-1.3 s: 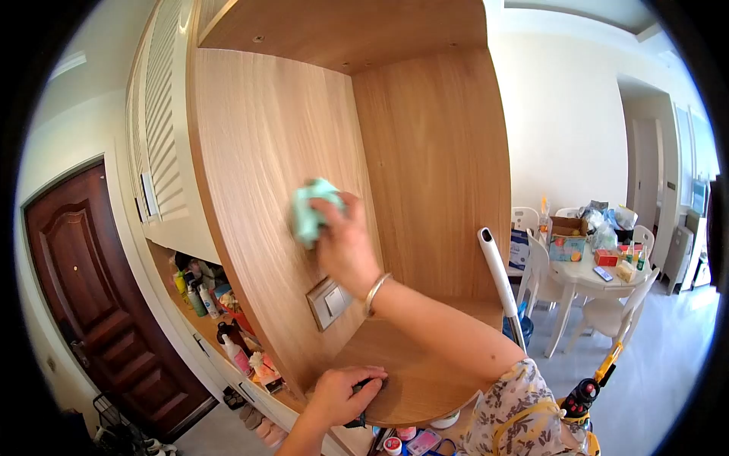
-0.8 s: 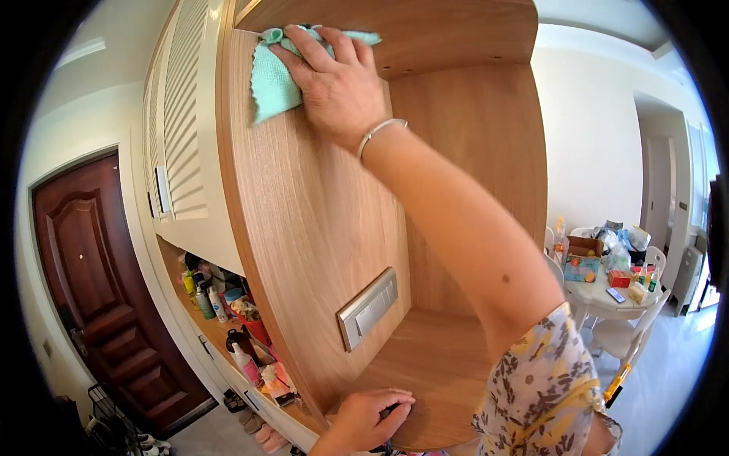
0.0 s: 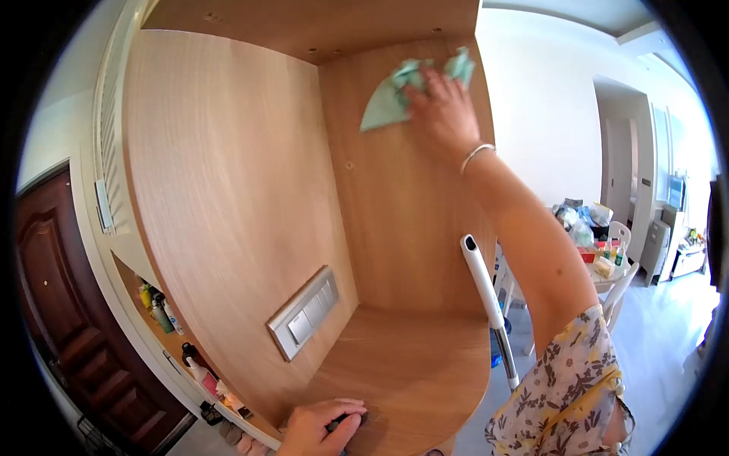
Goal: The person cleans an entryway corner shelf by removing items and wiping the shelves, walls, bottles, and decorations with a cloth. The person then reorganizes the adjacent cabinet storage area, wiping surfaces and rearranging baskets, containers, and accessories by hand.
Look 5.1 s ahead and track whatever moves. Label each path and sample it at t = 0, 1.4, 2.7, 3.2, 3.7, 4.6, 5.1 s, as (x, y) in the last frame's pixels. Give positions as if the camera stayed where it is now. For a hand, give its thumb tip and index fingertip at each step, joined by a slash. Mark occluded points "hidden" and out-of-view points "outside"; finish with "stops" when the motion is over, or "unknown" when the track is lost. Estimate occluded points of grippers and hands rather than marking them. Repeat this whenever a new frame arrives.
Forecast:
light green cleaning cloth: (408, 89) (407, 239) (366, 280) (453, 321) (463, 353) (385, 341) (348, 416)
small dark printed packet: (344, 424) (339, 439) (337, 429) (339, 433) (343, 437) outside outside
small round metal trinket: hidden hidden hidden hidden hidden (298, 439) outside
left hand: (356, 417)/(361, 412) (352, 416)/(355, 409) (350, 419)/(351, 414) (350, 419)/(354, 413) (354, 425)/(356, 406) (294, 438)/(289, 430) outside/(237, 454)
right hand: (414, 109)/(409, 86) (418, 272)/(413, 268) (371, 311)/(374, 310) (447, 328)/(450, 326) (476, 348)/(469, 339) (349, 357)/(348, 353) (300, 453)/(297, 444)

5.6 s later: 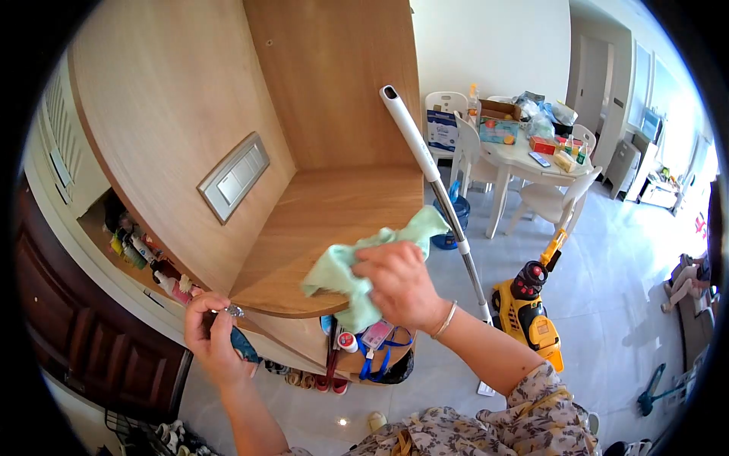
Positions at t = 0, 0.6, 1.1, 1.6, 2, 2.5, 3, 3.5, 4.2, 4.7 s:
light green cleaning cloth: (364, 264) (373, 259) (301, 231) (312, 188) (379, 191) (349, 289) (333, 322) (340, 229) (308, 193) (342, 254)
small dark printed packet: (239, 340) (252, 313) (256, 314) (260, 317) (261, 312) (244, 312) (260, 289) (285, 292) (288, 280) (325, 270)
small round metal trinket: (232, 310) (242, 283) (252, 288) (258, 290) (258, 284) (241, 279) (267, 256) (312, 193) (305, 183) (301, 177)
left hand: (221, 312)/(217, 305) (233, 284)/(228, 278) (242, 290)/(234, 284) (249, 291)/(242, 286) (246, 288)/(243, 282) (222, 279)/(221, 273) (242, 250)/(251, 245) (265, 255)/(260, 245) (251, 241)/(259, 242) (317, 279)/(311, 249)
right hand: (373, 289)/(357, 269) (391, 283)/(380, 255) (297, 222)/(282, 211) (314, 178)/(313, 174) (393, 185)/(394, 179) (381, 303)/(376, 290) (302, 282)/(310, 273) (322, 184)/(324, 190) (304, 147)/(300, 157) (361, 258)/(342, 224)

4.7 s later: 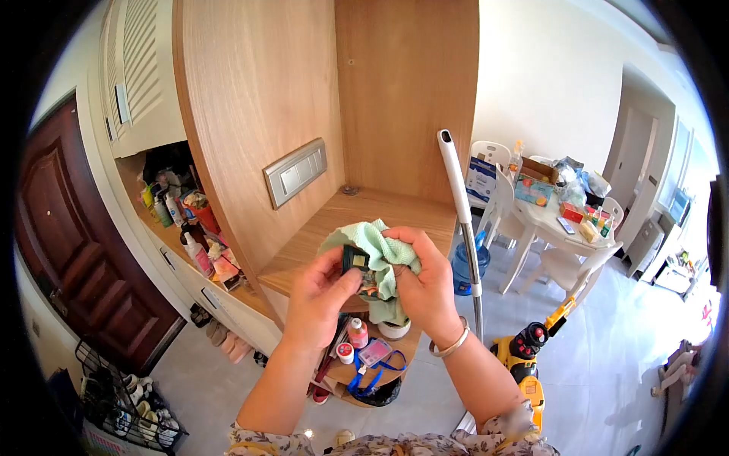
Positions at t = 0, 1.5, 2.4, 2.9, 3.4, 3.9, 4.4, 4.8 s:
light green cleaning cloth: (382, 260) (398, 242) (395, 241) (400, 241) (398, 237) (399, 239) (316, 351) (427, 406)
small dark printed packet: (360, 271) (317, 228) (318, 218) stops
large brown bottle with white label: (193, 234) (193, 234) (193, 234) (193, 231) (196, 235) (159, 229) (284, 352) (399, 383)
left hand: (357, 274)/(357, 249) (321, 245)/(307, 235) (187, 256)/(177, 257) (183, 227)/(184, 220) (186, 242)/(188, 227) (148, 224)/(143, 220) (316, 370)/(304, 317) (375, 382)/(392, 333)
right hand: (395, 267)/(389, 235) (405, 254)/(401, 240) (405, 252)/(403, 241) (412, 253)/(410, 243) (407, 253)/(404, 242) (408, 249)/(420, 225) (325, 400)/(318, 341) (438, 399)/(427, 365)

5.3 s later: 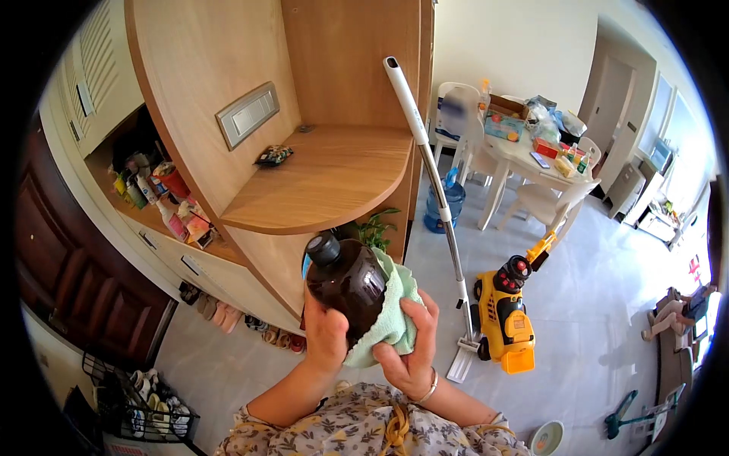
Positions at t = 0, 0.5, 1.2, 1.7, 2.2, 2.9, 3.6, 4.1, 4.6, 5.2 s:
light green cleaning cloth: (392, 312) (397, 278) (380, 267) (410, 285) (409, 304) (434, 277) (429, 281) (424, 277) (406, 186) (350, 182)
large brown bottle with white label: (345, 285) (366, 306) (353, 282) (378, 235) (405, 232) (325, 107) (316, 103) (313, 101) stops
left hand: (329, 302)/(324, 251) (369, 354)/(365, 271) (347, 332)/(352, 252) (357, 278)/(341, 201) (410, 273)/(360, 194) (341, 93)/(327, 88) (329, 93)/(316, 82) (362, 98)/(338, 59) (125, 229)/(120, 227) (174, 227)/(169, 226)
right hand: (371, 342)/(402, 300) (403, 263)/(380, 253) (393, 266)/(368, 248) (434, 259)/(411, 239) (440, 262)/(413, 244) (446, 265)/(422, 269) (437, 272)/(417, 273) (434, 264)/(415, 263) (414, 187)/(404, 172) (359, 183)/(357, 173)

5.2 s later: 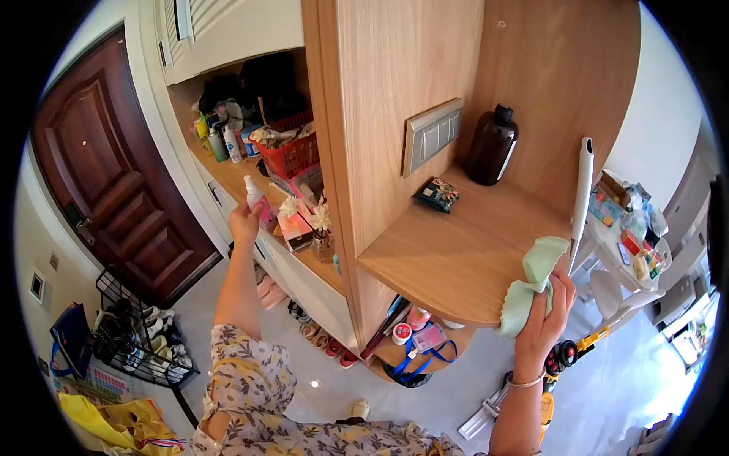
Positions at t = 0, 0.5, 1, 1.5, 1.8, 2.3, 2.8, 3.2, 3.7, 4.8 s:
light green cleaning cloth: (533, 283) (538, 345) (529, 428) (538, 405) (528, 386) (494, 317) (493, 318) (488, 321) (482, 329) (487, 331)
white spray bottle with pink label: (260, 205) (376, 367) (479, 397) (530, 385) (573, 329) (529, 162) stops
left hand: (259, 207)/(253, 203) (371, 386)/(374, 352) (474, 412)/(506, 392) (535, 417)/(546, 388) (580, 368)/(584, 332) (543, 169)/(529, 158) (538, 167)/(523, 153) (535, 168)/(520, 159) (620, 218)/(607, 217) (287, 219)/(283, 245)
right hand: (542, 290)/(544, 277) (555, 348)/(561, 311) (556, 400)/(547, 383) (572, 402)/(551, 364) (544, 381)/(521, 371) (507, 345)/(525, 317) (498, 341)/(519, 315) (495, 344)/(517, 316) (507, 340)/(519, 315) (498, 329)/(510, 312)

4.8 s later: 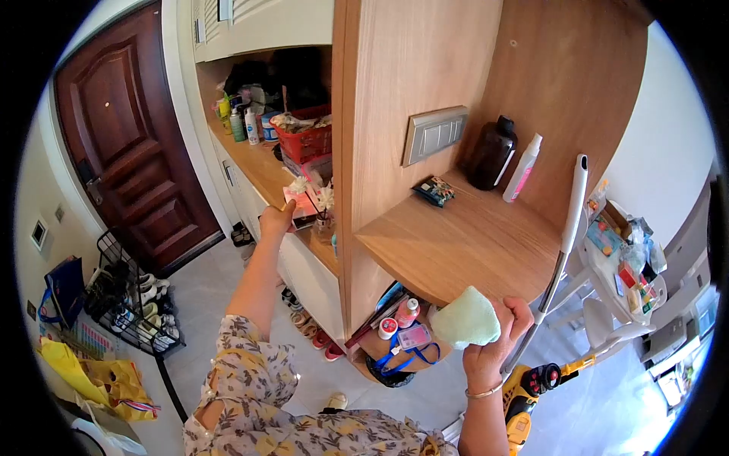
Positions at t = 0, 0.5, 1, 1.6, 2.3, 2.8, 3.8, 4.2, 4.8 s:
light green cleaning cloth: (465, 319) (464, 320) (463, 320) (501, 336) (562, 335) (517, 382) (503, 282) stops
flat pink packet with dark backing: (302, 206) (304, 204) (300, 195) (386, 279) (494, 356) (493, 354) (466, 233) (444, 235) (406, 205)
left hand: (294, 199)/(287, 223) (301, 207)/(284, 214) (292, 193)/(292, 197) (364, 305)/(359, 266) (479, 378)/(489, 341) (483, 379)/(493, 342) (435, 250)/(474, 233) (434, 239)/(455, 186) (375, 234)/(381, 207)
right hand: (476, 319)/(489, 303) (468, 320)/(489, 302) (468, 318)/(490, 300) (517, 339)/(538, 320) (594, 318)/(582, 286) (548, 345)/(523, 322) (495, 243)/(505, 196) (477, 249)/(475, 200) (456, 209)/(459, 179)

